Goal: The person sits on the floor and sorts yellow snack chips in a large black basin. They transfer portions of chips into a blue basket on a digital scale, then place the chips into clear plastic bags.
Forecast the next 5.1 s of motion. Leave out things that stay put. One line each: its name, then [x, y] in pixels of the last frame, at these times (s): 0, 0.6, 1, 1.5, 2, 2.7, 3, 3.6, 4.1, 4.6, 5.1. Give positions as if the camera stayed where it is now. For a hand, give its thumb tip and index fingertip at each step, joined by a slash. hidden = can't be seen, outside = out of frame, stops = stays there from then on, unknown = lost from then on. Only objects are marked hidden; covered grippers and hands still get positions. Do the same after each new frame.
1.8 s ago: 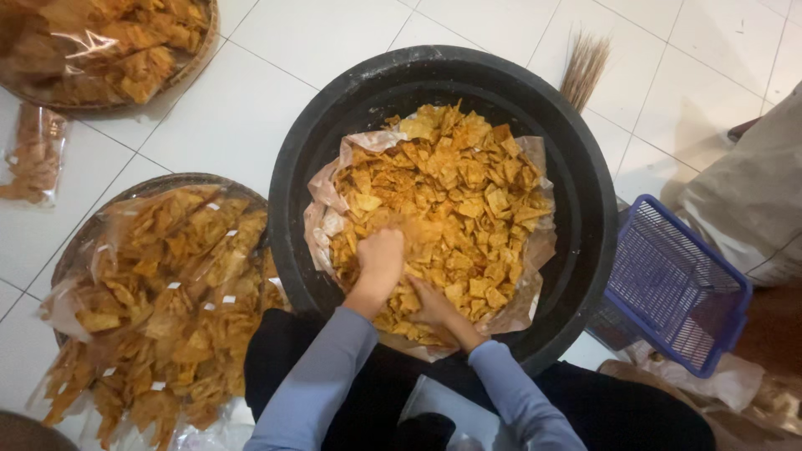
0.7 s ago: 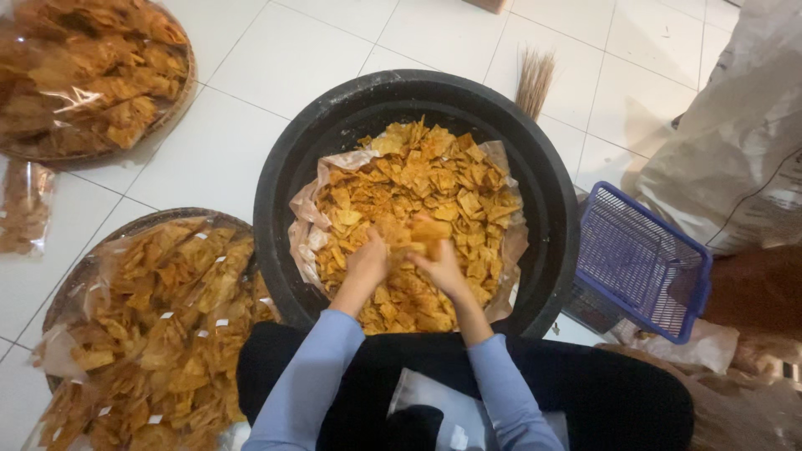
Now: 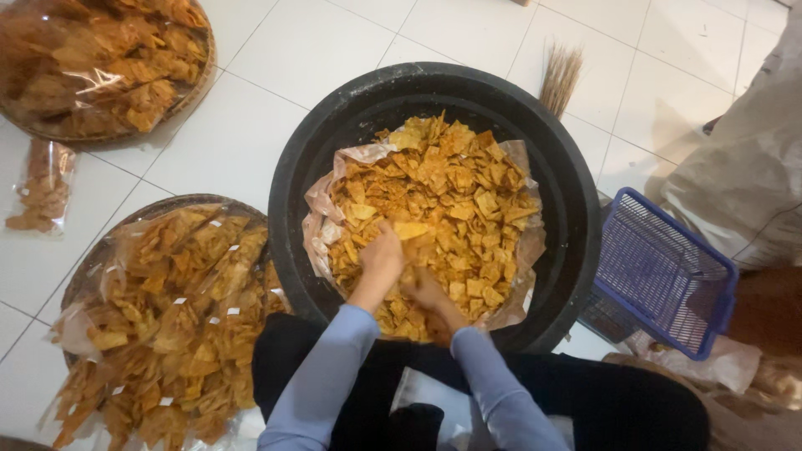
clear plastic bag of chips: [416, 241] [409, 236] [407, 236] [413, 241] [409, 241] [410, 233] [403, 235] [404, 232] [400, 230] [403, 234] [433, 247]
left hand: [392, 243]/[382, 232] [383, 241]/[378, 228] [379, 241]/[374, 229] [391, 255]/[378, 238] [385, 254]/[375, 233] [385, 251]/[383, 253] [385, 251]/[384, 254] [377, 248]/[376, 252] [371, 248]/[372, 252] [378, 241]/[372, 245] [413, 251]/[405, 264]
right hand: [396, 283]/[414, 257] [395, 338]/[395, 302] [421, 309]/[419, 278] [440, 233]/[469, 206] [423, 236]/[434, 226] [472, 265]/[470, 243] [530, 308]/[527, 283] [508, 310]/[510, 297] [506, 306]/[503, 290] [492, 306]/[488, 281] [499, 285]/[501, 273]

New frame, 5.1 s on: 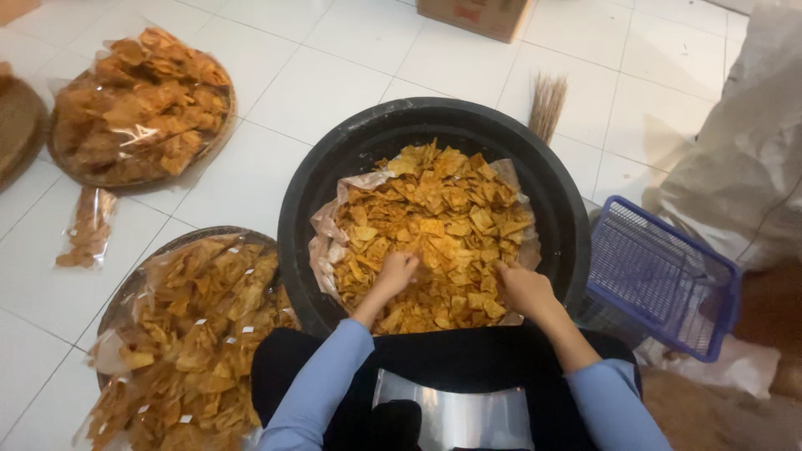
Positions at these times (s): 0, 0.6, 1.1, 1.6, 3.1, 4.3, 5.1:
clear plastic bag of chips: [436, 253] [454, 278] [461, 290] [464, 294] [453, 295] [446, 289] [462, 286]
left hand: [417, 258]/[410, 271] [437, 300]/[427, 301] [445, 310]/[433, 314] [453, 318]/[440, 322] [443, 301]/[439, 301] [434, 294]/[434, 296] [437, 303]/[441, 299]
right hand: [497, 283]/[500, 272] [492, 286]/[489, 277] [484, 288]/[491, 279] [483, 293]/[492, 279] [470, 311]/[452, 302] [436, 345]/[445, 320] [513, 290]/[503, 269]

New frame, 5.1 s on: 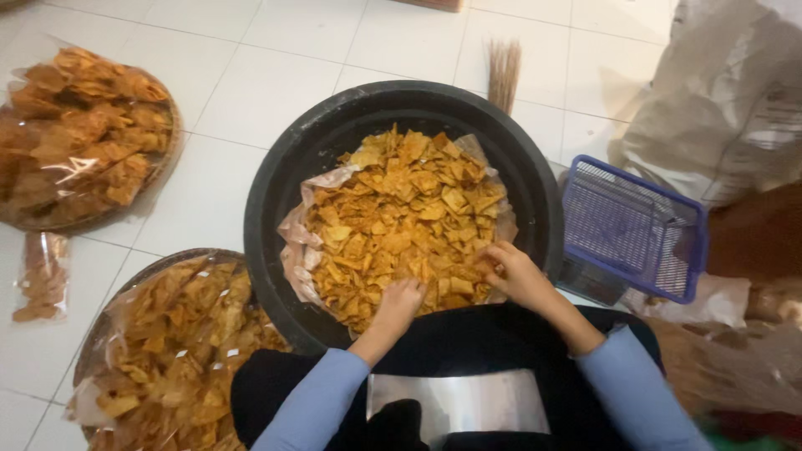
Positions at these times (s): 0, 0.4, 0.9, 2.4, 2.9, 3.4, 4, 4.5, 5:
clear plastic bag of chips: [439, 276] [461, 285] [456, 281] [449, 291] [459, 272] [443, 284] [434, 294] [214, 317] outside
left hand: [416, 295]/[419, 291] [418, 298]/[422, 294] [426, 298]/[424, 297] [423, 303]/[421, 303] [420, 296]/[420, 297] [417, 301]/[419, 300] [417, 304]/[415, 308] [279, 279]/[278, 274] [17, 332]/[20, 336]
right hand: [488, 274]/[475, 255] [456, 277]/[447, 262] [459, 277]/[449, 262] [451, 286]/[436, 275] [485, 259]/[480, 243] [446, 279]/[437, 264] [492, 279]/[483, 261] [506, 266]/[507, 248] [539, 244]/[540, 235]

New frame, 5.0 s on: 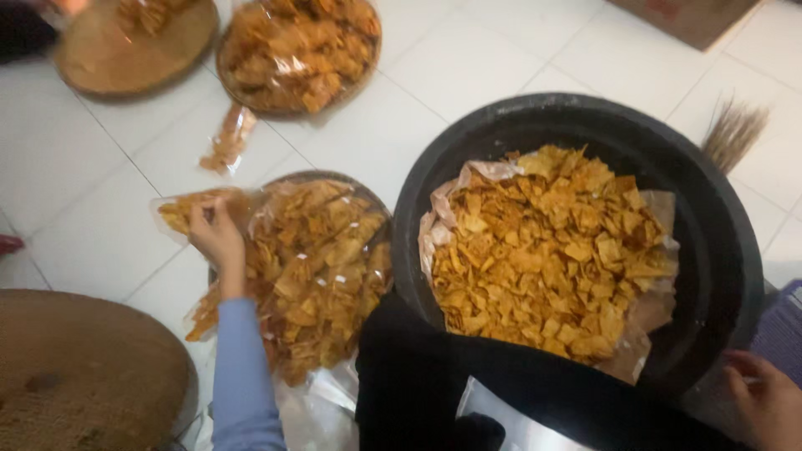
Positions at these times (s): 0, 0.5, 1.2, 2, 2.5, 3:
clear plastic bag of chips: [200, 210] [264, 208] [223, 212] stops
left hand: [221, 205]/[221, 208] [279, 237]/[272, 221] [364, 369]/[361, 348] [361, 323]/[349, 306] [220, 285]/[221, 282] [195, 251]/[194, 240]
right hand: [726, 362]/[732, 352] [712, 363]/[717, 355] [702, 373]/[706, 357] [709, 408]/[709, 387] [657, 375]/[656, 360] [673, 368]/[676, 362]

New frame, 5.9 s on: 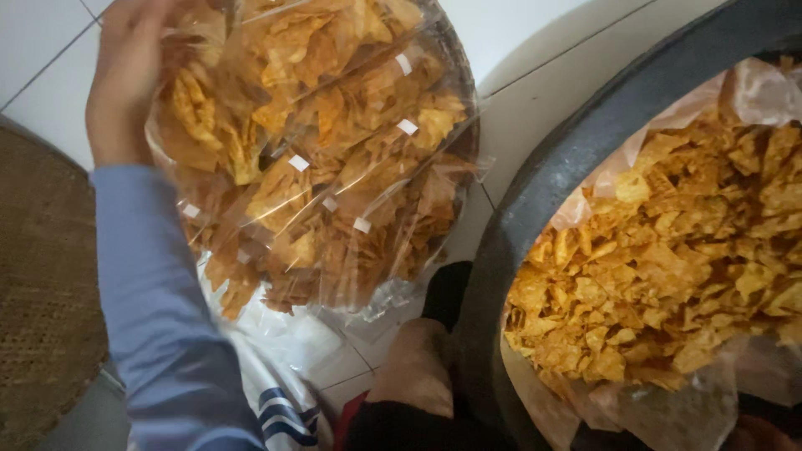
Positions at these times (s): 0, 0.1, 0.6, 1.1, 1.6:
clear plastic bag of chips: [198, 38] [203, 28] [203, 28] outside hidden
round woven tray piled with bagged chips: [313, 138] [313, 138] [313, 138] [297, 121] outside
left hand: outside [130, 41]/[140, 24] [390, 308]/[400, 309] [409, 230]/[400, 211] [316, 88]/[331, 73]
right hand: [735, 427]/[742, 417] [738, 428]/[744, 418] [763, 434]/[774, 425] [768, 440]/[781, 435] [767, 441]/[781, 440]

